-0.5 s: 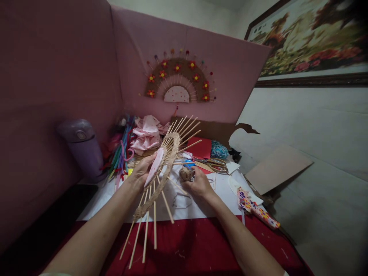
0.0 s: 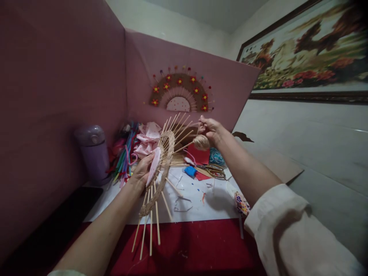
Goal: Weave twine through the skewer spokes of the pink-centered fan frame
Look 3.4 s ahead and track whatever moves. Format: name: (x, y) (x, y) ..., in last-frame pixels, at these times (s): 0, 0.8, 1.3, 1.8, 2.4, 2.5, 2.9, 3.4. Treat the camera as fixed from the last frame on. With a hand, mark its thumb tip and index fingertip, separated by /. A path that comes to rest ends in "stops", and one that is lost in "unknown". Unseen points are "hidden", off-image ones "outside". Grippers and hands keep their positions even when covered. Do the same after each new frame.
ball of jute twine: (201, 143) (190, 154) (176, 170) stops
loose wooden skewer: hidden hidden hidden hidden (182, 131) (187, 129) (186, 152) hidden
right hand: (197, 121)/(200, 124) (190, 125)/(194, 127) (179, 151)/(184, 154) (170, 165)/(169, 165) (175, 153)/(173, 158) (179, 150)/(176, 156) (197, 162)/(200, 168) (205, 167)/(208, 170)

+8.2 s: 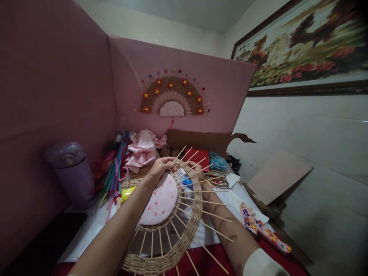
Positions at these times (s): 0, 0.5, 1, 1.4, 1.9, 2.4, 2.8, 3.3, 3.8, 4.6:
pink-centered skewer fan frame: (170, 212) (170, 213) (168, 215) (167, 218) (168, 219) (169, 220) (167, 218) (167, 218) (172, 225) (169, 222)
left hand: (178, 164)/(180, 160) (179, 165)/(179, 164) (179, 162)/(177, 165) (178, 164)/(176, 167) (181, 167)/(179, 168) (182, 168)/(180, 169) (176, 161)/(176, 168) (177, 165)/(176, 166) (188, 171)/(183, 174) (182, 167)/(180, 170)

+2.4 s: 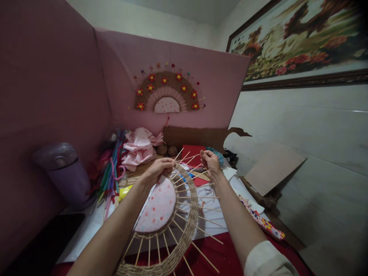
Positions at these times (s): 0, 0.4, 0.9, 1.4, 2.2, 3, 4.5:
left hand: (178, 165)/(176, 166) (172, 158)/(172, 165) (174, 162)/(172, 163) (184, 167)/(180, 171) (178, 164)/(177, 167) (176, 162)/(179, 161) (170, 159)/(174, 158)
right hand: (201, 151)/(204, 156) (201, 157)/(205, 163) (199, 160)/(202, 163) (200, 151)/(203, 156) (205, 158)/(208, 160) (202, 164)/(203, 165) (194, 174)/(191, 174)

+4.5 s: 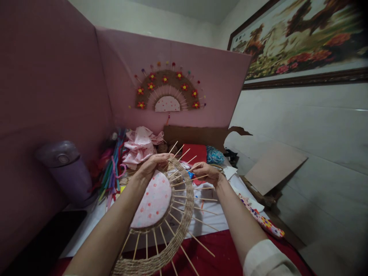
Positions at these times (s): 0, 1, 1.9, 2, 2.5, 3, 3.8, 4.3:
left hand: (170, 157)/(174, 156) (172, 160)/(174, 156) (173, 162)/(175, 160) (173, 162)/(175, 160) (169, 157)/(170, 154) (167, 156)/(169, 153) (164, 157)/(165, 153) (164, 158)/(165, 156)
right hand: (194, 172)/(191, 172) (195, 167)/(198, 169) (202, 151)/(205, 158) (204, 151)/(208, 158) (190, 174)/(190, 173) (189, 173)/(190, 171) (196, 163)/(201, 166) (201, 160)/(204, 165)

